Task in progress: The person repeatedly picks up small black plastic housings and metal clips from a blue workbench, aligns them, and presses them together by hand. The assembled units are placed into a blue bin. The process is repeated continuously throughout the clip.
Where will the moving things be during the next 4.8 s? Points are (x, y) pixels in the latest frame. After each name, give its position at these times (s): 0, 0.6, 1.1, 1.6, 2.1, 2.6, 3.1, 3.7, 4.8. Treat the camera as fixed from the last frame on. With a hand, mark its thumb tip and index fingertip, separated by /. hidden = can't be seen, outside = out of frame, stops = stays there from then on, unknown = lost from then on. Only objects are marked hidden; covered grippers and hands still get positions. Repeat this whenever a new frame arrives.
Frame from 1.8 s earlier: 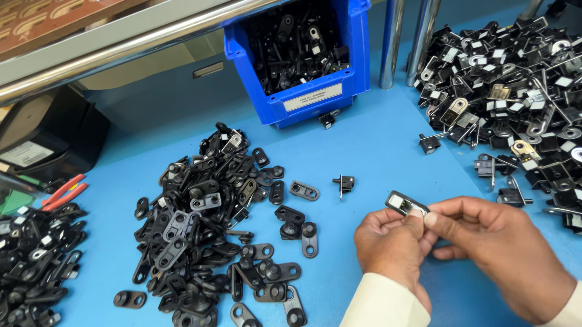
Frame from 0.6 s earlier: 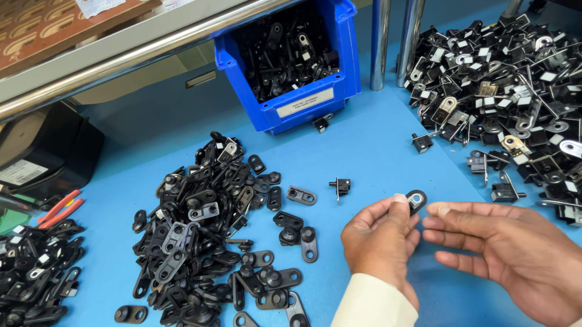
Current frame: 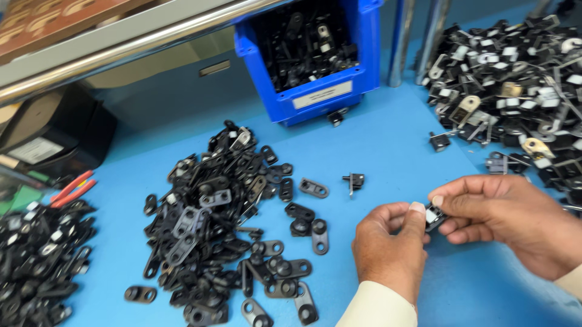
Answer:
black oval plastic housing: (314, 188) (314, 188) (314, 188) (324, 188) (362, 196) (365, 193) (377, 209) (387, 219) (413, 229)
metal clip with black switch body: (355, 182) (355, 182) (355, 182) (370, 185) (374, 180) (418, 197) (409, 178) (448, 192) (443, 212)
left hand: (418, 206)/(414, 213) (364, 222)/(364, 215) (339, 200)/(332, 184) (307, 193)/(316, 180) (352, 199)/(350, 178) (361, 190)/(360, 185) (370, 202)/(361, 195) (378, 214)/(371, 208) (395, 219)/(394, 228)
right hand: (443, 200)/(437, 202) (370, 91)/(363, 82) (351, 130)/(352, 112) (385, 189)/(376, 170) (380, 192)/(383, 170) (431, 179)/(437, 164) (415, 183)/(407, 165) (474, 172)/(471, 180) (448, 223)/(447, 206)

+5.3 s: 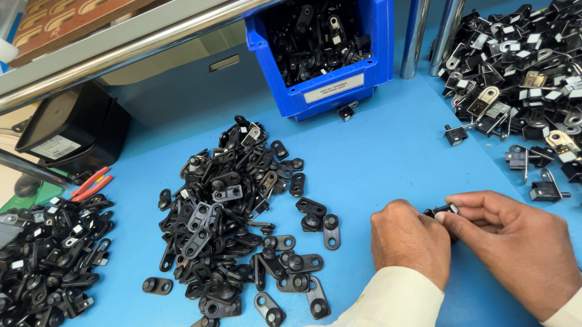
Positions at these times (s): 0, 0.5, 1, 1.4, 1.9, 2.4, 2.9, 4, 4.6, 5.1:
black oval plastic housing: (447, 231) (445, 229) (419, 204) (425, 206) (433, 209) (427, 211) (422, 210) (421, 208) (424, 211) (427, 208)
metal clip with black switch body: (443, 212) (437, 211) (426, 203) (428, 204) (431, 205) (429, 211) (423, 208) (427, 208) (445, 207) (445, 205)
left hand: (422, 217)/(421, 229) (430, 222)/(422, 221) (432, 219)/(406, 196) (430, 222)/(420, 197) (442, 215)/(422, 194) (429, 221)/(414, 203) (427, 220)/(415, 205) (442, 208)/(406, 195) (441, 208)/(430, 204) (442, 200)/(427, 199)
right hand: (450, 223)/(453, 206) (443, 220)/(440, 208) (444, 199)/(439, 203) (444, 196)/(438, 198) (445, 200)/(443, 215) (448, 212)/(444, 209) (437, 219)/(435, 225) (457, 209)/(450, 215) (460, 210)/(450, 211) (457, 210)/(443, 215)

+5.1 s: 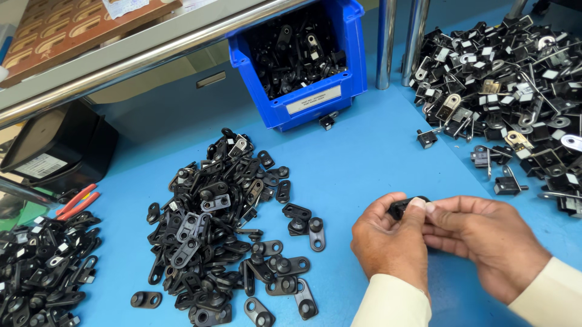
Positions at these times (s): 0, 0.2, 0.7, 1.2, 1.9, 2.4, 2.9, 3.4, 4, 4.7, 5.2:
black oval plastic housing: (406, 208) (399, 207) (410, 206) (392, 212) hidden hidden hidden hidden hidden hidden hidden
metal clip with black switch body: (423, 204) (408, 204) (417, 204) (399, 210) hidden hidden hidden hidden hidden hidden hidden
black oval plastic housing: (296, 213) (296, 213) (296, 213) (296, 213) (296, 213) (296, 213) (323, 220) (349, 226) (356, 230) (357, 233) (371, 228)
metal clip with black switch body: (327, 120) (327, 120) (327, 120) (327, 120) (328, 116) (347, 140) (380, 165) (402, 176) (397, 179) (416, 181) (415, 190)
left hand: (418, 198)/(405, 199) (400, 198)/(400, 201) (410, 201)/(405, 202) (405, 208)/(386, 199) (324, 224)/(324, 215) (304, 215)/(305, 205) (322, 234)/(308, 205) (358, 232)/(350, 226) (355, 226)/(347, 222) (352, 226)/(337, 217) (365, 221)/(363, 223)
right hand: (434, 209)/(423, 214) (443, 222)/(427, 218) (429, 207)/(421, 213) (416, 204)/(411, 206) (335, 132)/(327, 106) (367, 130)/(356, 124) (386, 174)/(382, 154) (408, 180)/(396, 166) (401, 191)/(393, 168) (417, 191)/(412, 163) (424, 199)/(423, 179)

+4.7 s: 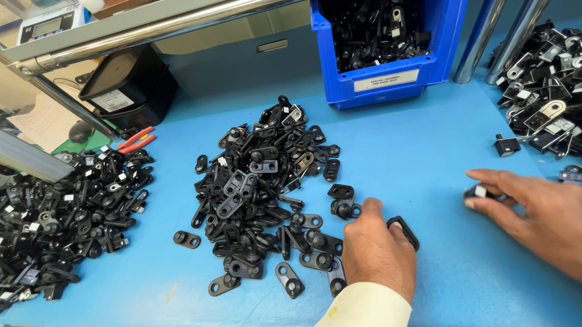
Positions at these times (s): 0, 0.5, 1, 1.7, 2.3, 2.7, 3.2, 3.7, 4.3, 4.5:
black oval plastic housing: (404, 233) (421, 231) (456, 241) (442, 227) (431, 217) (435, 219) (433, 224) (437, 229) (441, 243) (445, 243)
metal clip with black switch body: (476, 193) (473, 203) (457, 227) (445, 228) (440, 220) (442, 218) (433, 222) (436, 228) (439, 242) (443, 242)
left hand: (393, 224)/(377, 211) (409, 223)/(405, 224) (427, 226)/(432, 234) (438, 238)/(429, 229) (440, 242)/(422, 217) (433, 245)/(424, 221) (434, 233)/(420, 222) (438, 234)/(429, 228) (444, 248)/(433, 242) (446, 249)/(435, 242)
right hand: (471, 205)/(473, 174) (478, 216)/(482, 194) (463, 238)/(459, 218) (449, 238)/(449, 222) (452, 218)/(450, 216) (454, 215)/(448, 216) (462, 208)/(452, 220) (449, 223)/(454, 235) (457, 232)/(458, 244) (461, 230)/(458, 243)

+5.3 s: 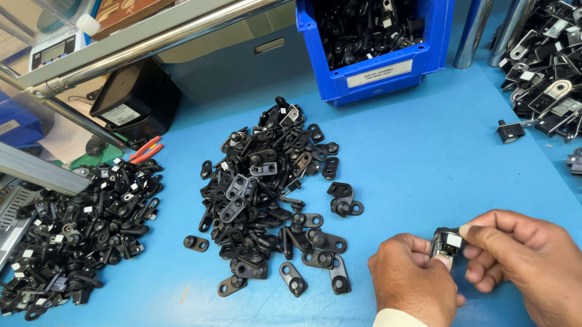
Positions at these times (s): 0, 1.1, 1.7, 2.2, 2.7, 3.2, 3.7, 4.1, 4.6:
black oval plastic housing: (446, 246) (461, 236) (440, 223) (450, 226) (438, 224) (450, 210) (453, 204) (464, 217) (441, 204)
metal clip with black switch body: (448, 246) (463, 237) (441, 222) (451, 224) (439, 224) (451, 208) (452, 203) (479, 218) (455, 201)
left hand: (436, 260)/(435, 258) (461, 244)/(453, 236) (443, 233)/(430, 226) (454, 241)/(426, 207) (440, 234)/(431, 209) (458, 223)/(440, 200) (467, 210)/(436, 199) (485, 210)/(469, 198) (459, 198)/(446, 192)
right hand: (472, 232)/(469, 238) (479, 209)/(461, 229) (484, 215)/(469, 231) (471, 234)/(469, 240) (464, 234)/(460, 227) (480, 223)/(468, 227) (484, 220)/(472, 213) (491, 213)/(485, 225) (476, 203)/(467, 198)

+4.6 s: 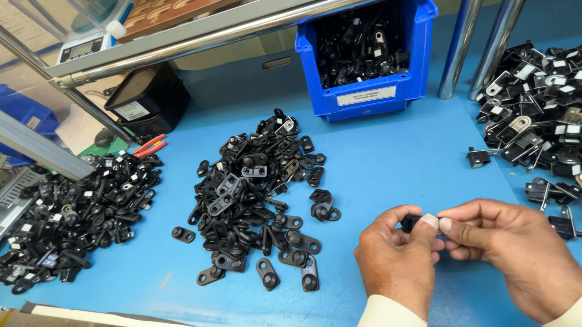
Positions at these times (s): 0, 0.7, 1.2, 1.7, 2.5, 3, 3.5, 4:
black oval plastic housing: (417, 223) (433, 216) (403, 200) (414, 194) (402, 209) (413, 213) (413, 231) hidden
metal clip with black switch body: (431, 222) (444, 215) (412, 197) (418, 193) (412, 208) (411, 211) (413, 229) hidden
left hand: (431, 217)/(421, 211) (433, 211)/(430, 213) (399, 190)/(399, 193) (399, 186)/(405, 190) (394, 200)/(395, 204) (383, 202)/(408, 209) (401, 228)/(400, 225) (368, 237)/(373, 230)
right hand: (452, 226)/(445, 221) (449, 216)/(444, 223) (436, 207)/(419, 214) (429, 199)/(418, 211) (417, 217)/(408, 231) (433, 208)/(427, 203) (427, 220)/(427, 218) (441, 102)/(440, 97)

